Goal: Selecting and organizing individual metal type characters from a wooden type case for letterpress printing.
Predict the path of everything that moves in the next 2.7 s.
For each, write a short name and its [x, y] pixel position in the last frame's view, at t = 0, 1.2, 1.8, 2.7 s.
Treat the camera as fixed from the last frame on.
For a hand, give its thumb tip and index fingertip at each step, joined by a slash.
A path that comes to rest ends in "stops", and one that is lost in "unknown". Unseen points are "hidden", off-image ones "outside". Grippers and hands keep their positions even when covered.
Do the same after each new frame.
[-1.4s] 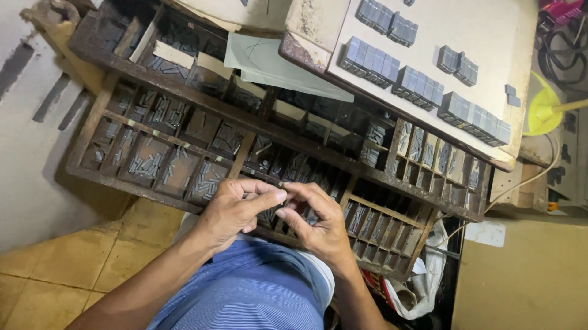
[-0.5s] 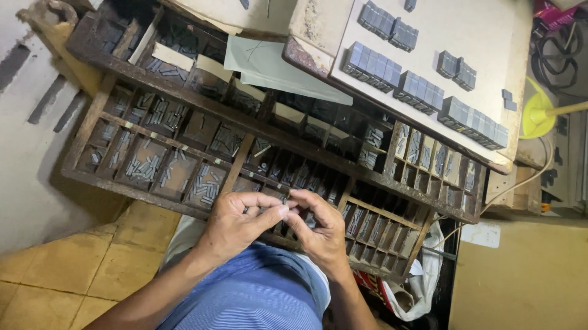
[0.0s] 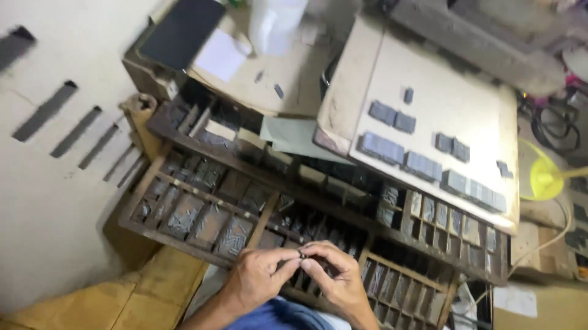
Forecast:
small metal type piece: [301, 256] [252, 227] [299, 262] hidden
left hand: [296, 260]/[300, 257] [251, 234]/[252, 224] [285, 260]/[287, 258] [303, 261]/[308, 247]
right hand: [303, 261]/[300, 254] [266, 196]/[266, 194] [312, 269]/[310, 258] [403, 310]/[399, 300]

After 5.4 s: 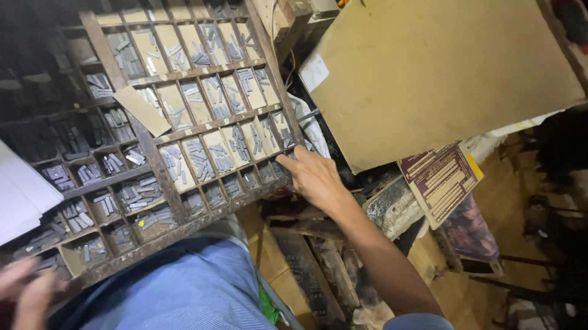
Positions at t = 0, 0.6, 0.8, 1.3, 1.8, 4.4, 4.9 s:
small metal type piece: hidden hidden hidden [122, 275] [112, 275] hidden outside
left hand: [46, 280]/[34, 260] [115, 267]/[106, 251] [145, 266]/[133, 249] [124, 273]/[110, 258] [121, 276]/[105, 262] unknown
right hand: [306, 167]/[286, 163] [306, 170]/[283, 160] [295, 181]/[276, 164] [283, 169]/[282, 165] [285, 171]/[283, 165] outside outside

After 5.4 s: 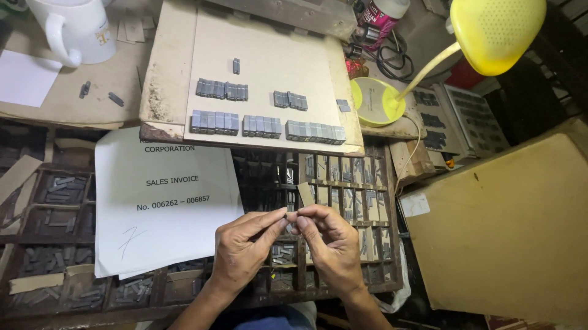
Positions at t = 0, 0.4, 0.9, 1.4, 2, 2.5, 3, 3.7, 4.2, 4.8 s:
small metal type piece: [289, 216] [291, 219] [289, 220] [287, 221] [285, 220] [358, 176] [330, 85] [319, 79] hidden hidden
right hand: [299, 223]/[296, 213] [302, 224]/[299, 214] [300, 225]/[298, 215] [299, 224]/[296, 215] [296, 222]/[293, 212] [359, 182]/[356, 174] [338, 89]/[339, 76] [392, 154]/[387, 147] [386, 274]/[379, 266] [377, 271]/[374, 269]

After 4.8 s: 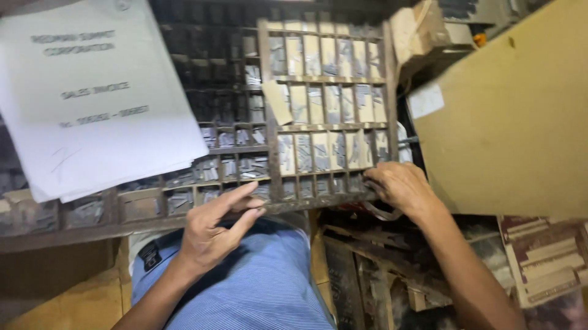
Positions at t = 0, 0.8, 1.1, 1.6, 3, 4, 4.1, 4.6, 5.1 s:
small metal type piece: hidden hidden hidden [384, 177] [312, 204] [309, 214] [310, 208] [303, 188] [302, 189]
left hand: [260, 214]/[253, 184] [247, 209]/[246, 188] [247, 205]/[248, 196] [333, 199]/[341, 184] [299, 206]/[303, 194] [311, 221]/[316, 205] [311, 214]/[316, 193] [295, 195]/[305, 166] [292, 196]/[303, 166]
right hand: [375, 183]/[372, 182] [380, 187]/[377, 183] [382, 190]/[378, 183] [386, 179]/[381, 179] [329, 209]/[333, 203] [365, 184]/[371, 187] [368, 184]/[368, 181] [364, 181]/[361, 173] [366, 183]/[367, 183]

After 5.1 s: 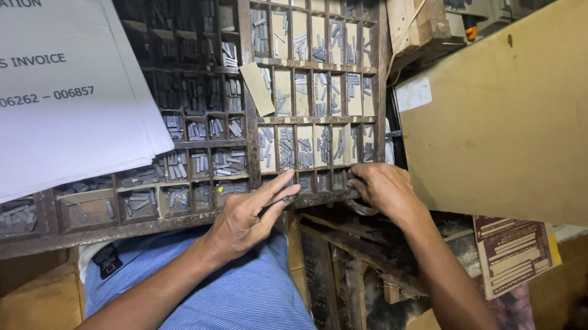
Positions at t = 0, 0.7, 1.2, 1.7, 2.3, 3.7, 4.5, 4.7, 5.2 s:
small metal type piece: [290, 196] [298, 195] [298, 194] [299, 193] [299, 193] [326, 105] [297, 83] [297, 86] [292, 83]
small bunch of metal type pieces: hidden [371, 188] [364, 189] [363, 188] [362, 188] [330, 117] hidden hidden hidden
left hand: [279, 204]/[293, 171] [293, 198]/[301, 188] [290, 199]/[298, 188] [291, 199]/[298, 188] [291, 199]/[298, 188] [319, 123]/[325, 97] [297, 95]/[296, 74] [296, 99]/[294, 76] [294, 99]/[296, 84]
right hand: [352, 183]/[353, 182] [373, 190]/[375, 180] [364, 196]/[362, 186] [362, 195]/[361, 185] [362, 195]/[361, 184] [321, 115]/[317, 104] [303, 105]/[303, 93] [303, 106]/[301, 97] [306, 117]/[305, 110]

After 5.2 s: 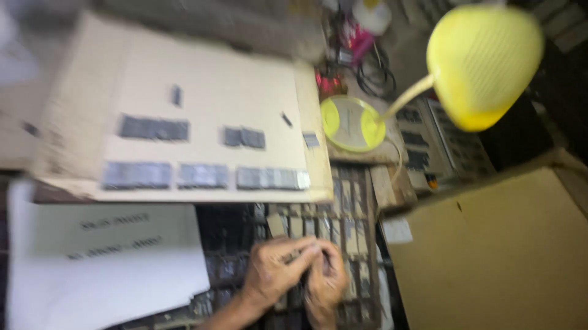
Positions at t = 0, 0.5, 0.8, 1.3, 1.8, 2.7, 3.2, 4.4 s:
small metal type piece: [317, 243] [312, 169] [298, 119] [298, 119] hidden hidden hidden hidden
small bunch of metal type pieces: hidden [318, 261] [343, 279] [340, 291] [327, 290] [328, 284] [328, 285] hidden
left hand: [316, 251]/[317, 239] [262, 165]/[281, 186] [291, 112]/[267, 135] [339, 310]/[350, 284] [330, 301]/[335, 284] [313, 289]/[324, 277] [317, 291]/[325, 277] [292, 323]/outside
right hand: [318, 253]/[317, 246] [320, 264]/[321, 256] [348, 285]/[348, 275] [333, 293]/[333, 283] [324, 292]/[321, 283] [329, 296]/[335, 279] [327, 299]/[339, 282] [351, 320]/[357, 323]

